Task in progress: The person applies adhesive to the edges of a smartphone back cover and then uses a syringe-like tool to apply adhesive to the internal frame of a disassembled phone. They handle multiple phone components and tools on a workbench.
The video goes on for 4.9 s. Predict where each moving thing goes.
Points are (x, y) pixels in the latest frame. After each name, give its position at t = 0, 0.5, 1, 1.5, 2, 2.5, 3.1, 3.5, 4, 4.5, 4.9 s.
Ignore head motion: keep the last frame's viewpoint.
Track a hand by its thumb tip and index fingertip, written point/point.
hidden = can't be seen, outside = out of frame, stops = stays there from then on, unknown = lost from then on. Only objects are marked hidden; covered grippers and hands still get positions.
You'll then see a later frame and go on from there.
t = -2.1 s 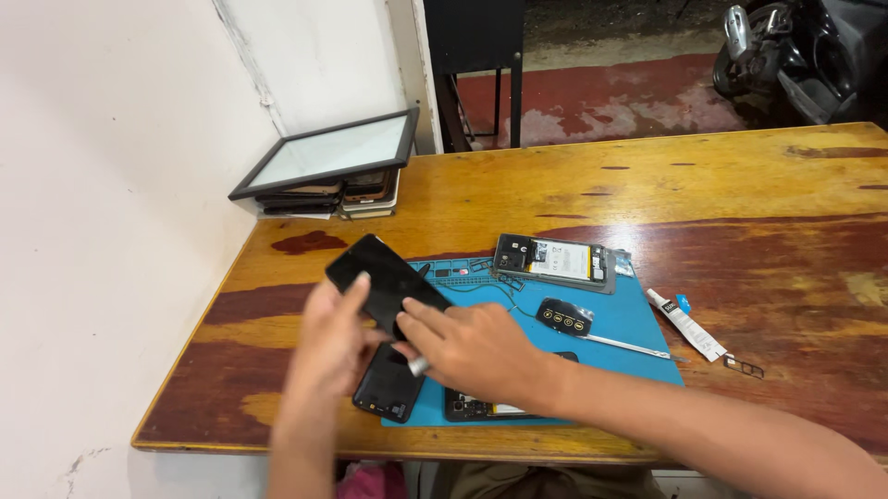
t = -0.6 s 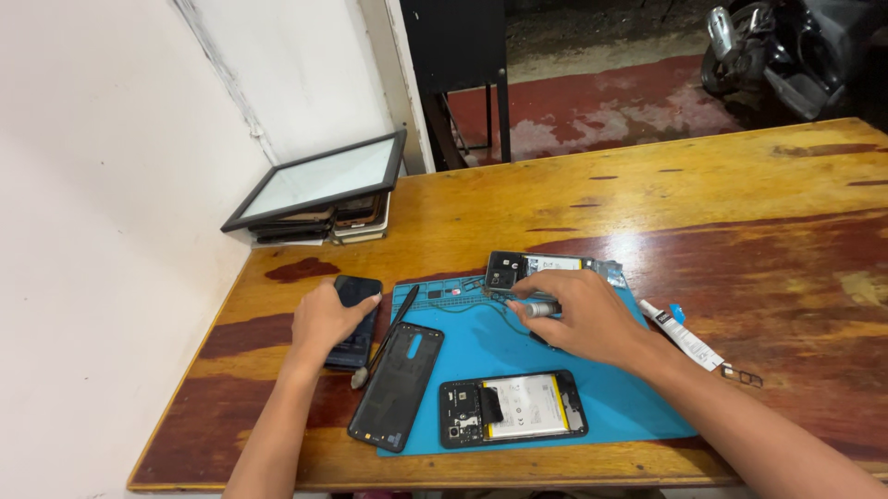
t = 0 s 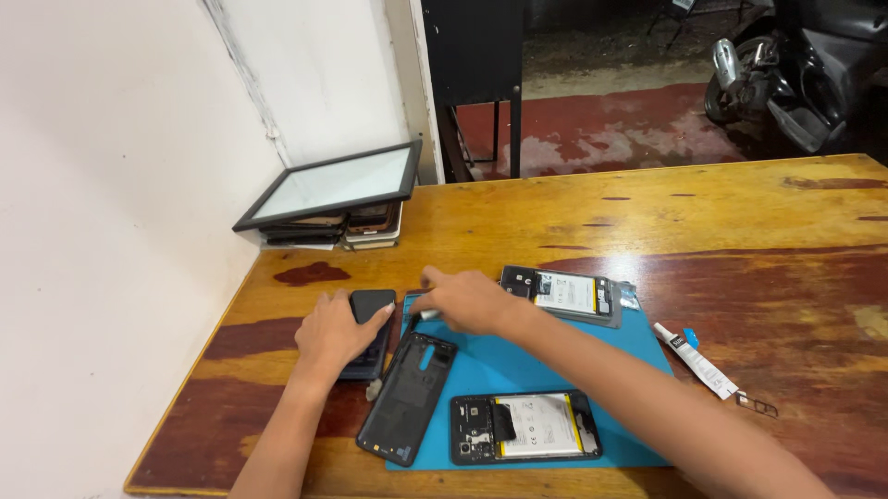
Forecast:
silver precision screwdriver: (429, 315) (431, 311) (520, 278) (601, 291) (587, 287) (537, 315) (554, 302) (550, 343) (546, 351) stops
black-handled brush: (395, 349) (400, 347) (478, 283) (558, 291) stops
left hand: (391, 309)/(349, 304) (390, 297)/(358, 278) (401, 303)/(384, 282) (401, 308)/(383, 286) (456, 410)/(444, 361) (542, 463)/(531, 435) (532, 420)/(514, 396) (519, 396)/(502, 377) (512, 400)/(504, 391) stops
right hand: (444, 314)/(412, 308) (438, 316)/(412, 307) (526, 285)/(515, 276) (598, 303)/(597, 295) (584, 299)/(579, 288) (531, 327)/(529, 310) (557, 305)/(552, 297) (564, 330)/(553, 329) (556, 342)/(547, 342) (556, 345)/(548, 345) (551, 356)/(545, 352)

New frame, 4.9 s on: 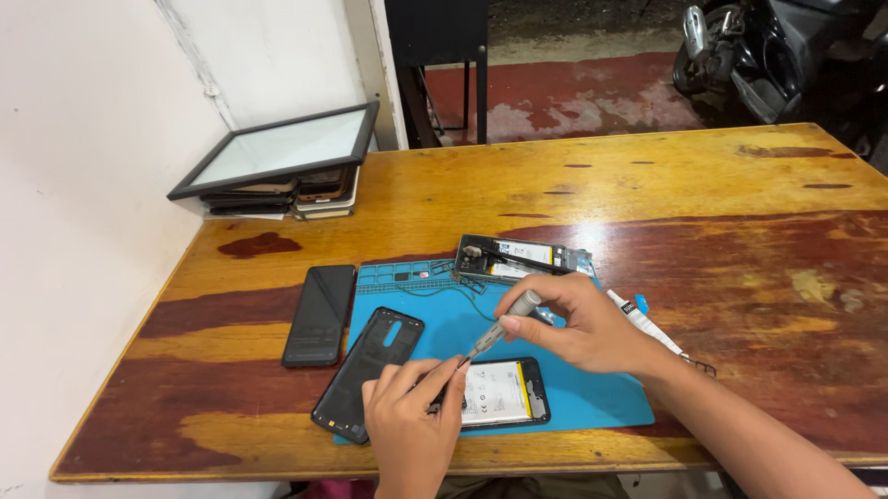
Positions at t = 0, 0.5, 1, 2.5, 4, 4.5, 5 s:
silver precision screwdriver: (501, 326) (499, 334) (502, 330) (447, 334) (510, 263) stops
left hand: (464, 370)/(457, 359) (463, 372)/(455, 364) (459, 444)/(440, 436) (479, 466)/(466, 448) (477, 467)/(466, 449) (478, 468)/(467, 450) (474, 459)/(462, 446)
right hand: (507, 325)/(501, 321) (501, 343)/(498, 332) (503, 336)/(495, 324) (464, 347)/(442, 312) (516, 266)/(521, 235) (511, 268)/(519, 243) (513, 268)/(521, 232)

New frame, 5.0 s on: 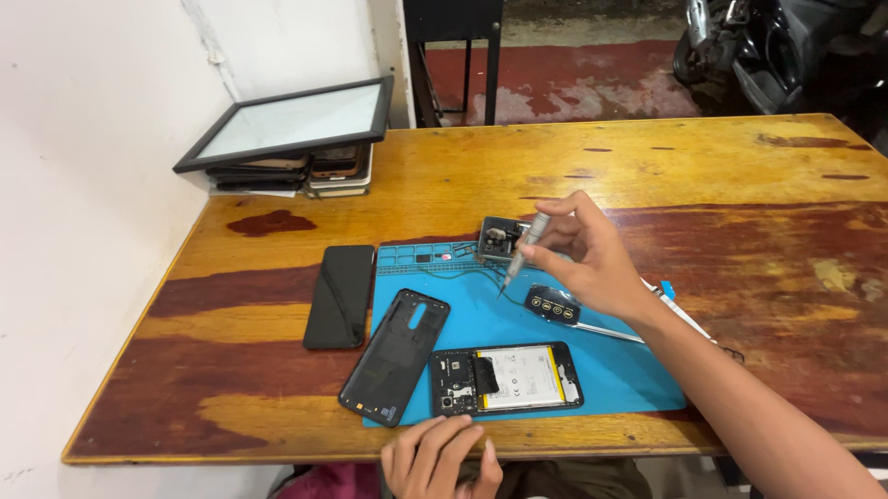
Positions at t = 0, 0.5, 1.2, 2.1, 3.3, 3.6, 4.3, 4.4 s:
silver precision screwdriver: (523, 252) (472, 344) (459, 349) (459, 349) (446, 390) (457, 378) (464, 346) (465, 339)
left hand: (486, 442)/(475, 428) (471, 440)/(431, 427) (455, 441)/(433, 436) (452, 440)/(435, 425) (441, 434)/(431, 424) (448, 428)/(433, 416) (433, 413)/(428, 404) (431, 406)/(424, 402)
right hand: (529, 252)/(539, 215) (478, 354)/(474, 312) (467, 357)/(462, 316) (470, 358)/(461, 318) (461, 411)/(438, 367) (471, 392)/(461, 343) (478, 360)/(471, 306) (475, 354)/(471, 302)

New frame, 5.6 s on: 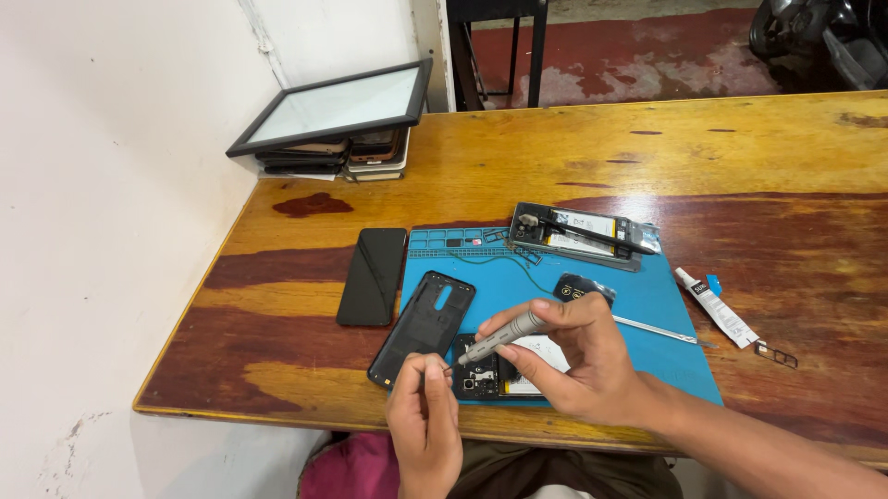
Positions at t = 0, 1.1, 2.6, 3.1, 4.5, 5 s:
silver precision screwdriver: (499, 338) (499, 343) (474, 374) (471, 366) (515, 278) (549, 239)
left hand: (434, 366)/(451, 376) (437, 365)/(453, 375) (487, 431)/(482, 422) (486, 428)/(483, 422) stops
right hand: (512, 357)/(534, 316) (511, 364)/(531, 322) (489, 386)/(472, 354) (493, 391)/(470, 346) (525, 294)/(523, 251) (558, 248)/(560, 213)

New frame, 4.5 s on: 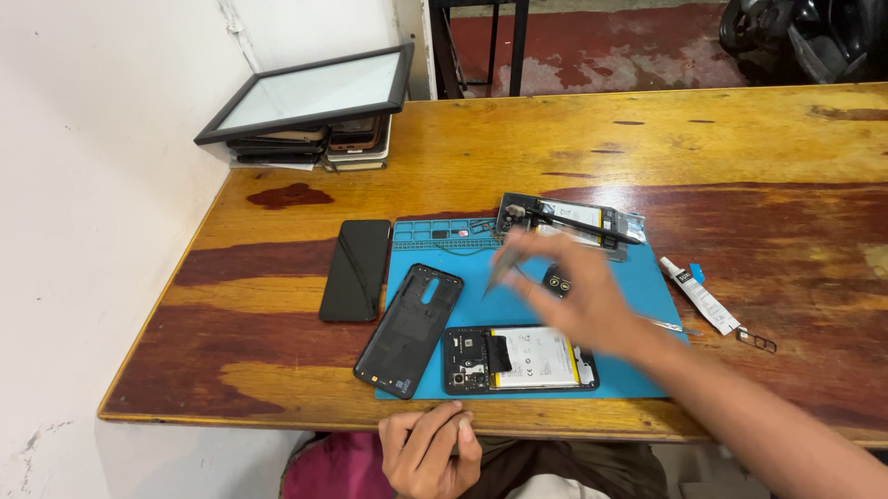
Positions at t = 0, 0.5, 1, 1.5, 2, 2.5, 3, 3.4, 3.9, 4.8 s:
silver precision screwdriver: (499, 269) (532, 229) (537, 225) (502, 307) (497, 315) (493, 324) (491, 336) (479, 350) (473, 360) (480, 322)
left hand: (465, 416)/(464, 409) (469, 416)/(467, 408) (470, 415)/(468, 408) (490, 373)/(466, 356) (476, 376)/(464, 367) (474, 374)/(464, 366) (489, 415)/(464, 406) (484, 416)/(468, 411) (480, 412)/(466, 412) (463, 412)/(456, 411)
right hand: (509, 285)/(508, 241) (541, 238)/(543, 203) (542, 230)/(549, 192) (514, 317)/(516, 262) (506, 324)/(508, 274) (504, 337)/(499, 284) (498, 353)/(490, 306) (489, 368)/(473, 322) (495, 389)/(468, 343) (489, 330)/(485, 294)

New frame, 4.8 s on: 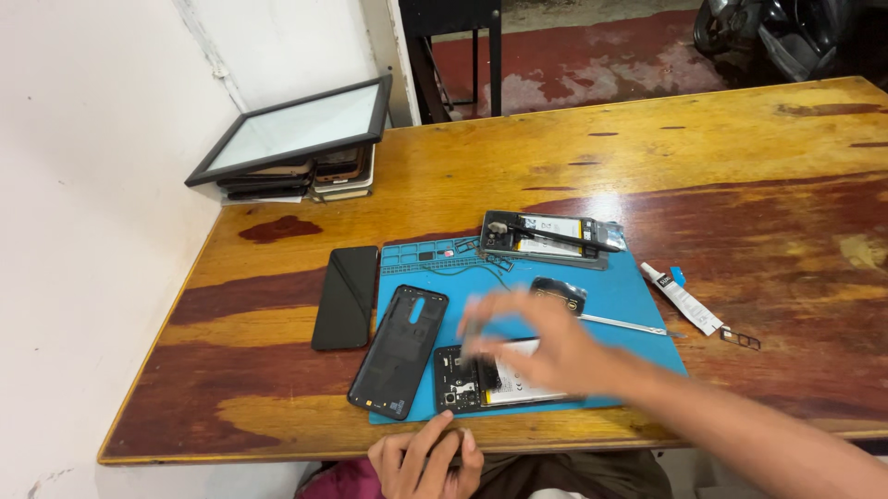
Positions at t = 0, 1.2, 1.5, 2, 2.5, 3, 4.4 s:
silver precision screwdriver: (469, 341) (520, 241) (526, 236) (526, 225) (518, 223) stops
left hand: (463, 432)/(456, 431) (465, 432)/(459, 431) (466, 428)/(459, 426) (506, 305)/(478, 272) (500, 281)/(487, 270) (485, 269)/(480, 266) (505, 273)/(494, 267)
right hand: (479, 348)/(472, 312) (522, 248)/(532, 222) (526, 242)/(534, 210) (526, 225)/(539, 188) (517, 221)/(531, 183) stops

